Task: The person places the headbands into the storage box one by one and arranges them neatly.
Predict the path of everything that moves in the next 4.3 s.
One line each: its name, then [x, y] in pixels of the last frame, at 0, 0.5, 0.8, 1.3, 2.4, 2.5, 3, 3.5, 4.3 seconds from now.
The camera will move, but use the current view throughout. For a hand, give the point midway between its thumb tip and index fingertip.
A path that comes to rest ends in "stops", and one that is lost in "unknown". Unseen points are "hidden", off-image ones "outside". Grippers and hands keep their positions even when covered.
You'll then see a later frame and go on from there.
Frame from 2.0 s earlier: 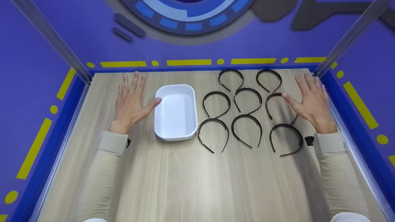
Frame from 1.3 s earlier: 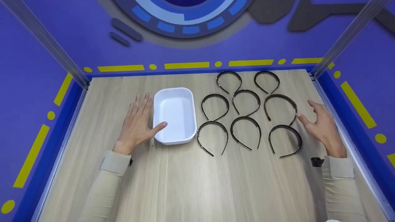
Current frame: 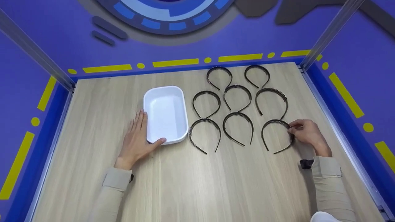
black toothed headband: [278, 136] [278, 135] [277, 132] [262, 123] [230, 116] [227, 114] [212, 112] [197, 110] [173, 111]
right hand: [289, 131] [290, 128] [289, 124] [275, 114] [241, 103] [238, 102] [224, 98] [208, 97] [184, 98]

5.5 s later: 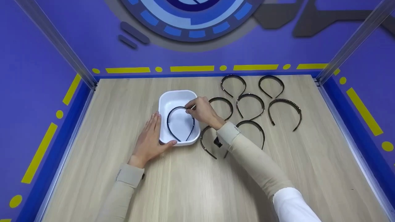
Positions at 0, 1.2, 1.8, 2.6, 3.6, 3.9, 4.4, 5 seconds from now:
right hand: [188, 112] [188, 111] [201, 109] [230, 110] [254, 118] [257, 121] [259, 126] [260, 126]

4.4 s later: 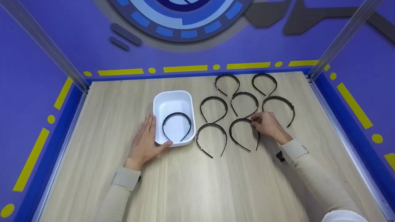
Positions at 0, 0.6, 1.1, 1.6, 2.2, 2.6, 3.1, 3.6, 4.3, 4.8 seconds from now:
black toothed headband: [244, 134] [245, 134] [246, 133] [243, 128] [233, 122] [225, 118] [214, 115] [203, 113] [188, 115] [182, 119]
right hand: [253, 123] [254, 124] [257, 122] [256, 119] [247, 113] [240, 110] [229, 105] [218, 103] [203, 105] [197, 109]

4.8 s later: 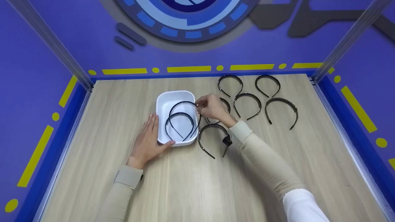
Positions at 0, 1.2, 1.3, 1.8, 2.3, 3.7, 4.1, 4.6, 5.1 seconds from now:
black toothed headband: [185, 119] [178, 124] stops
right hand: [200, 109] [191, 115] [191, 115] [191, 116] [192, 114] [211, 114] [213, 116] [216, 120] [224, 125]

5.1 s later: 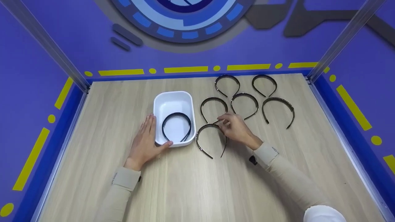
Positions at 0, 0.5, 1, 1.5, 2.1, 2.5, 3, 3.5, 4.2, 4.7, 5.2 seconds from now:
black toothed headband with beads: [212, 140] [212, 139] [212, 140] [213, 141] [212, 136] [211, 131] [206, 124] [197, 121] [181, 121] [176, 123] [176, 123]
right hand: [221, 125] [222, 130] [225, 133] [227, 132] [227, 128] [226, 123] [222, 117] [214, 114] [198, 111] [193, 114] [191, 115]

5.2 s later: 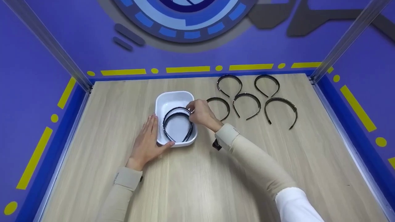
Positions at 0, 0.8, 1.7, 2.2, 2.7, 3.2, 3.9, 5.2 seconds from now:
right hand: [193, 115] [190, 117] [191, 116] [199, 111] [209, 108] [228, 100] [246, 96] [291, 101]

